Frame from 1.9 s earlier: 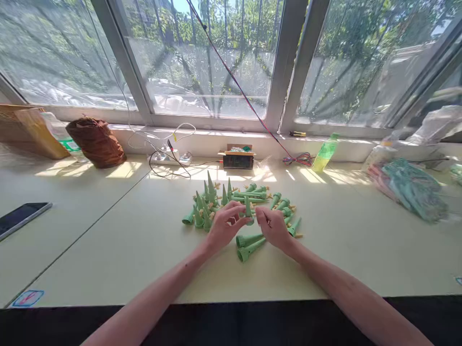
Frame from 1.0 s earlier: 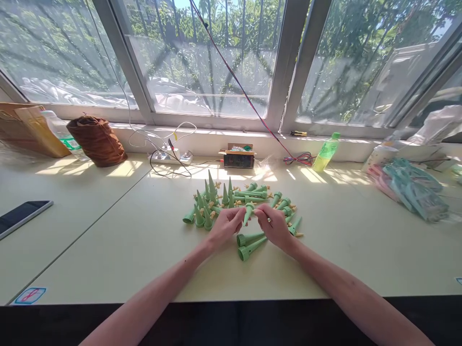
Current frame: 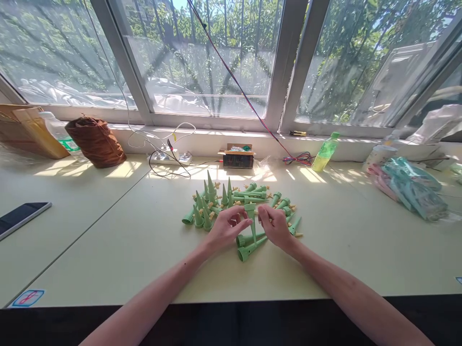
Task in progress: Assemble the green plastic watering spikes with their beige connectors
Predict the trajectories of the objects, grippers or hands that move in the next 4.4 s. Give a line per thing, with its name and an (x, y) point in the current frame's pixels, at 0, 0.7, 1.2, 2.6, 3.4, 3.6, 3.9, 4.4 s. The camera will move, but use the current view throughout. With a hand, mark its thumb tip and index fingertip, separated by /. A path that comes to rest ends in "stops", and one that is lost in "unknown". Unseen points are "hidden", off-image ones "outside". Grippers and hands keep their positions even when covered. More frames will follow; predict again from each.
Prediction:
green plastic watering spike: (253, 220) (249, 212) (248, 212) (250, 207) (252, 210) (254, 207) (249, 214) (249, 217)
left hand: (254, 221)/(247, 223) (250, 218)/(252, 210) (240, 202)/(242, 223) (250, 214)/(251, 212) (251, 218)/(252, 209) (248, 211)/(247, 207) (247, 208)/(248, 226) (250, 211)/(245, 223)

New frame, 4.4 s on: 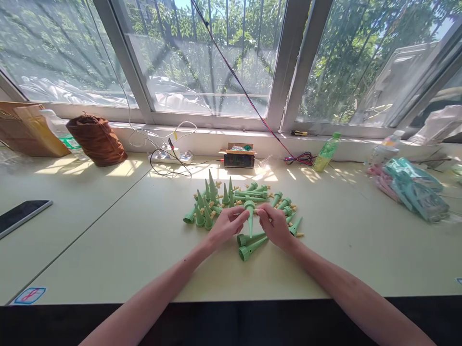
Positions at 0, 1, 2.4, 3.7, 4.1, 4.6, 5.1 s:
left hand: (251, 211)/(246, 223) (254, 220)/(253, 211) (248, 208)/(246, 206) (254, 221)/(254, 211) (253, 219)/(254, 207) (251, 210)/(244, 224) (254, 218)/(243, 222)

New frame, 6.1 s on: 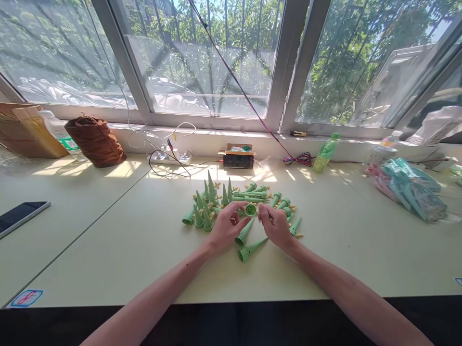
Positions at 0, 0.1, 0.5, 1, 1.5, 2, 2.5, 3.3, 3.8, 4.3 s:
left hand: (252, 217)/(251, 207) (250, 211)/(248, 214) (246, 206)/(240, 224) (250, 213)/(249, 217) (253, 221)/(252, 215) (251, 215)/(249, 204) (251, 212)/(245, 223) (252, 219)/(248, 219) (249, 217)/(253, 208) (245, 206)/(245, 213)

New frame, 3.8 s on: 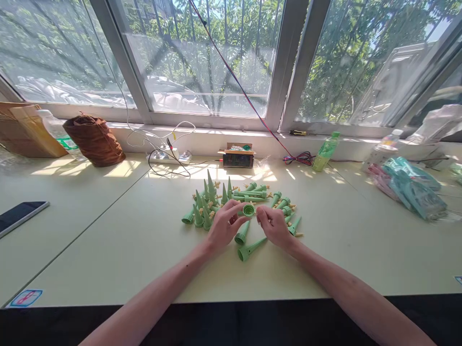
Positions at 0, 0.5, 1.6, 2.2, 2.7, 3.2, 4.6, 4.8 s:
left hand: (249, 216)/(253, 207) (245, 205)/(245, 213) (250, 214)/(249, 212) (251, 218)/(252, 210) (249, 208)/(246, 223) (254, 217)/(247, 220) (247, 206)/(241, 222) (249, 209)/(246, 221)

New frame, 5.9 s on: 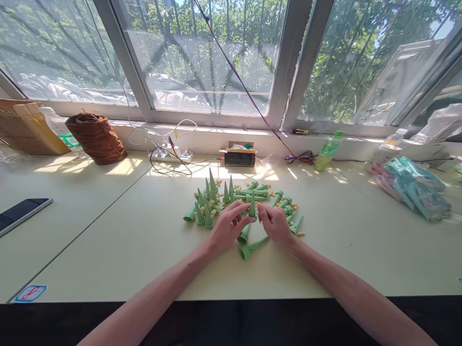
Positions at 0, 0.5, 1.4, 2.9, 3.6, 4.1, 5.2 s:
small beige connector: (258, 211) (255, 212) (253, 215) (253, 219) stops
left hand: (254, 217)/(256, 210) (249, 210)/(248, 216) (252, 210)/(255, 212) (250, 215)/(249, 225) (249, 211)/(248, 222) (249, 210)/(254, 216) (248, 211)/(257, 216)
right hand: (259, 205)/(263, 222) (255, 209)/(262, 222) (253, 217)/(256, 221) (251, 222)/(255, 228) (250, 225)/(256, 223) (253, 224)/(256, 224) (262, 225)/(257, 228)

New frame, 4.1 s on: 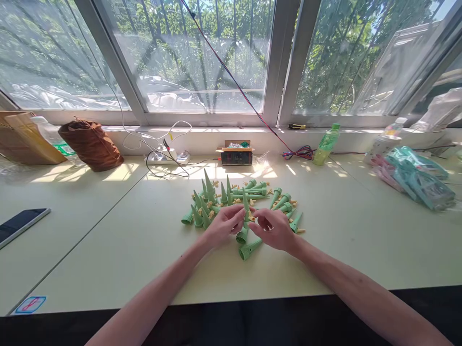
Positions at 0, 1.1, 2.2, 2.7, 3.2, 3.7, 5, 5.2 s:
green plastic watering spike: (246, 210) (247, 213) (239, 209) (240, 211) (238, 211) (239, 211) (234, 203) (235, 204)
small beige connector: hidden hidden hidden hidden (268, 181) (264, 177) (248, 205) (247, 206)
left hand: (246, 210)/(252, 215) (246, 210)/(255, 215) (242, 210)/(241, 209) (242, 214)/(238, 219) (244, 215)/(239, 217) (243, 214)/(238, 218) (242, 207)/(239, 199) (242, 207)/(239, 199)
right hand: (251, 224)/(254, 223) (260, 224)/(256, 227) (257, 217)/(256, 224) (266, 184)/(266, 187) (268, 183)/(266, 183) (266, 179)/(263, 181) (251, 207)/(248, 207) (250, 207)/(248, 207)

